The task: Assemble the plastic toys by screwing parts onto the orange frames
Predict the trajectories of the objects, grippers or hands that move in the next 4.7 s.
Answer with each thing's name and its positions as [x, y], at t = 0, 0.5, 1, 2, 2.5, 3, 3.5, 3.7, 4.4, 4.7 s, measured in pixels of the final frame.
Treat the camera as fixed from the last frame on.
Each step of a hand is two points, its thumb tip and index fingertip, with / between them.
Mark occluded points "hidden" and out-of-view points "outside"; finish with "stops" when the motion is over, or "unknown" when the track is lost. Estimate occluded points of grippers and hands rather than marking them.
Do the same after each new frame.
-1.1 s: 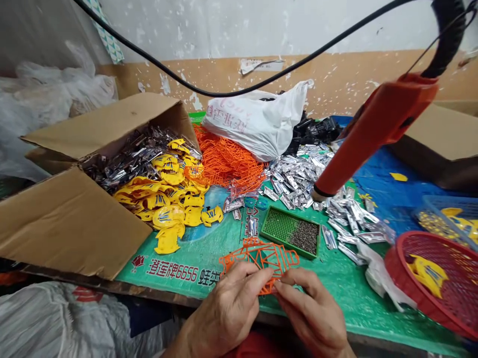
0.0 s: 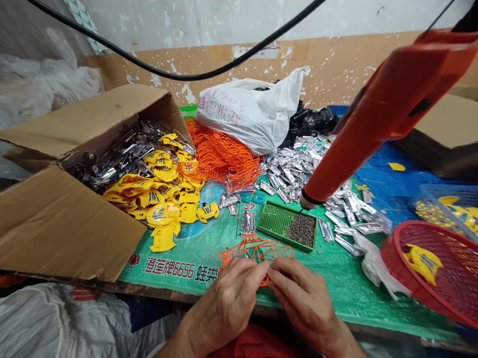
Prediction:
orange plastic toy frame: [258, 255] [269, 251] [269, 253] [271, 253] [270, 258] [259, 261] [248, 268] [246, 274] [245, 261] [244, 261]
chrome toy side piece: hidden [254, 269] [258, 278] [261, 276] [261, 283] [263, 284] [257, 281] [253, 272] [246, 249] [246, 246]
orange electric screwdriver: [381, 114] [381, 114] [381, 114] [381, 114] [381, 114] [381, 114] [381, 114] [381, 114] [368, 115] [321, 143]
left hand: [251, 285]/[273, 265] [247, 273]/[256, 272] [250, 272]/[261, 277] [257, 273]/[266, 267] [259, 279]/[265, 284] [253, 282]/[254, 290] [253, 284]/[251, 305] [252, 276]/[247, 293] [251, 249]/[251, 261] [253, 248]/[251, 257]
right hand: [278, 278]/[265, 276] [286, 278]/[277, 270] [284, 278]/[276, 272] [286, 279]/[279, 275] [283, 285]/[277, 283] [270, 286]/[268, 291] [257, 280]/[262, 290] [251, 271]/[256, 280] [330, 143]/[344, 117] [285, 164]/[295, 153]

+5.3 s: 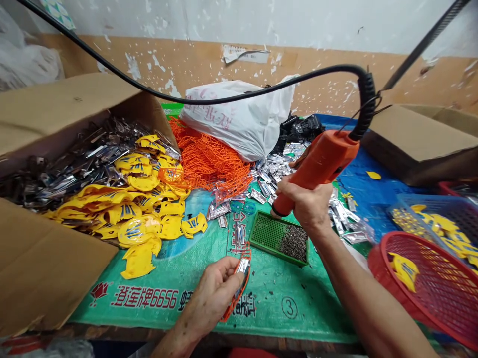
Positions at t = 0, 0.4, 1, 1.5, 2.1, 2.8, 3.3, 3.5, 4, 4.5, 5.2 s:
orange plastic toy frame: [239, 288] [240, 288] [239, 284] [241, 280] [243, 276] [243, 275] [242, 279] [242, 282] [234, 271] [242, 276] [243, 278]
chrome toy side piece: [242, 267] [243, 267] [242, 266] [245, 267] [244, 266] [244, 265] [244, 266] [243, 266] [233, 258] [234, 264] [235, 267]
orange electric screwdriver: [317, 169] [318, 168] [317, 170] [352, 206] [331, 223] [332, 223] [332, 227] [336, 228] [368, 189] [321, 174] [320, 175]
left hand: [248, 269]/[248, 280] [249, 268]/[250, 279] [247, 267]/[244, 272] [250, 269]/[247, 272] [250, 268]/[247, 270] [251, 268]/[247, 271] [248, 272]/[247, 272] [248, 270]/[247, 270] [237, 261]/[236, 259] [238, 269]/[236, 265] [240, 273]/[238, 271]
right hand: [278, 183]/[287, 173] [278, 183]/[288, 175] [278, 184]/[288, 178] [305, 215]/[318, 178] [281, 239]/[294, 196] [271, 247]/[282, 205] [268, 251]/[279, 209] [270, 255]/[279, 215] [298, 202]/[317, 184] [279, 185]/[295, 181] [278, 187]/[287, 188]

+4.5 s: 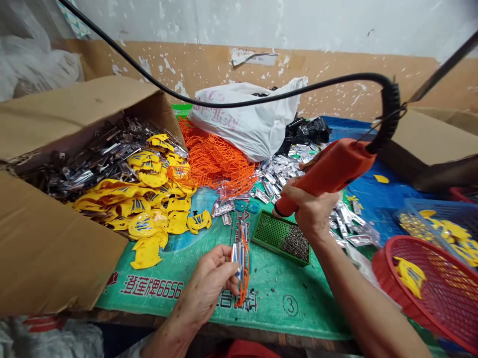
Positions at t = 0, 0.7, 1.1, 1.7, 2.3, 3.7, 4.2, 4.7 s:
orange plastic toy frame: [245, 271] [246, 272] [247, 273] [247, 272] [248, 272] [255, 276] stops
chrome toy side piece: [238, 259] [238, 261] [239, 263] [239, 262] [239, 262] [253, 263] [256, 265] [257, 265]
orange electric screwdriver: [325, 174] [325, 175] [326, 174] [326, 174] [325, 174] [367, 184] [369, 228] [366, 223]
left hand: [242, 263]/[240, 260] [243, 267]/[241, 266] [243, 268]/[241, 267] [243, 267]/[242, 266] [244, 268]/[240, 267] [254, 261]/[258, 264] [257, 264]/[262, 268] [258, 264]/[261, 267]
right hand: [284, 183]/[299, 180] [282, 186]/[291, 187] [284, 184]/[292, 184] [283, 184]/[297, 178] [282, 185]/[293, 185] [320, 196]/[338, 173] [320, 260]/[318, 205] [297, 251]/[304, 203]

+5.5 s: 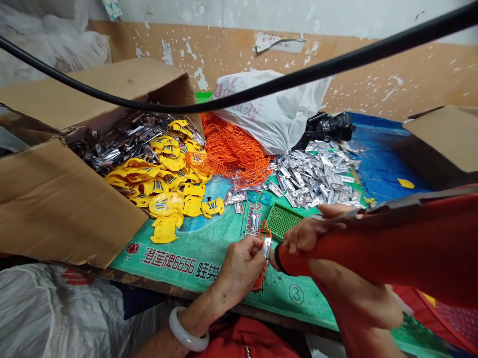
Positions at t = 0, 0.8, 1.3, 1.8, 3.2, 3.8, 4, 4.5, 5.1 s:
orange plastic toy frame: [263, 266] [261, 262] [265, 244] [245, 238] [154, 224] [223, 254] [236, 264] [237, 251] [236, 246]
chrome toy side piece: [266, 249] [265, 247] [262, 257] [252, 241] hidden hidden hidden [226, 263] hidden
chrome toy side piece: hidden hidden hidden hidden [162, 151] [245, 251] [248, 258] [252, 248] [250, 263]
orange electric screwdriver: [388, 244] [409, 267] [444, 207] outside stops
left hand: [267, 251]/[269, 254] [264, 245]/[267, 251] [267, 257]/[260, 261] [238, 259]/[242, 250] [141, 240]/[161, 235] [211, 245]/[222, 265] [224, 256]/[242, 253] [245, 269]/[248, 255] [242, 270]/[251, 258]
right hand: [315, 257]/[326, 209] [299, 257]/[315, 223] unknown

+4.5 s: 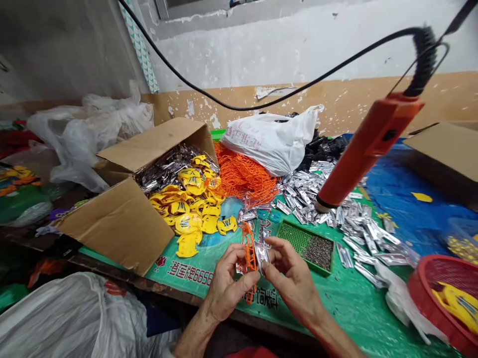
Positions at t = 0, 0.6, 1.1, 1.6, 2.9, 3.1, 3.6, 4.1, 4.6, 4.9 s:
orange plastic toy frame: [249, 259] [249, 255] [265, 271] [271, 271] [289, 295] [291, 296] [297, 287] [288, 278] [275, 277] [273, 272]
chrome toy side piece: [240, 268] hidden hidden hidden [272, 272] [272, 274] [282, 266] [284, 262] [267, 266] [268, 262]
chrome toy side piece: [262, 256] [261, 268] [267, 292] [276, 284] hidden hidden [289, 316] [283, 304] [277, 294] [274, 282]
left hand: [257, 273]/[259, 262] [255, 277]/[262, 266] [265, 301]/[276, 292] [274, 297]/[277, 295] [289, 335]/[284, 329] [288, 331]/[282, 328] [284, 311]/[291, 308] [282, 298]/[290, 308] [270, 295]/[275, 308] [271, 287]/[272, 301]
right hand: [263, 260]/[262, 243] [268, 289]/[254, 254] [275, 288]/[263, 276] [281, 291]/[271, 272] [302, 320]/[294, 315] [299, 319]/[289, 314] [312, 313]/[299, 299] [300, 306]/[292, 298] [280, 297]/[282, 305] [275, 285]/[277, 292]

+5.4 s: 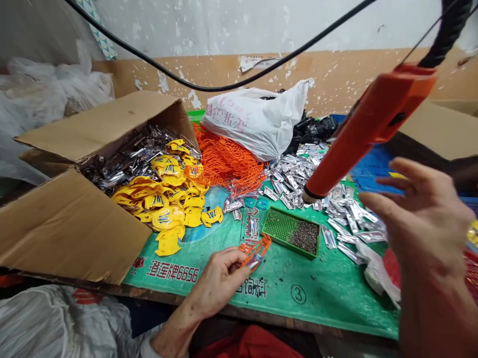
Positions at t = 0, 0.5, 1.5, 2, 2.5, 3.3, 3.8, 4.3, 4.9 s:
orange plastic toy frame: [255, 252] [251, 260] [253, 257] [256, 258] [260, 258] [255, 265] [257, 267] [260, 270] [261, 263]
chrome toy side piece: [254, 263] [247, 255] [250, 252] [252, 255] [255, 253] [260, 257] [260, 258] [263, 260] [259, 256]
orange electric screwdriver: [370, 127] [327, 149] [313, 166] [312, 168] [334, 161] [350, 192] [353, 195] [370, 214] [368, 161]
left hand: [256, 265]/[253, 279] [251, 263]/[252, 261] [251, 260]/[255, 255] [252, 262]/[256, 257] [255, 261]/[259, 257] [264, 263]/[266, 260] [263, 265]/[266, 261] [263, 269]/[263, 266] [261, 263]/[265, 256]
right hand: [332, 225]/[322, 209] [282, 179]/[294, 174] [275, 188]/[284, 190] [275, 189]/[283, 187] [284, 186]/[292, 183] [277, 230]/[295, 182] [272, 233]/[291, 187] [267, 244]/[280, 211] [295, 193]/[304, 182]

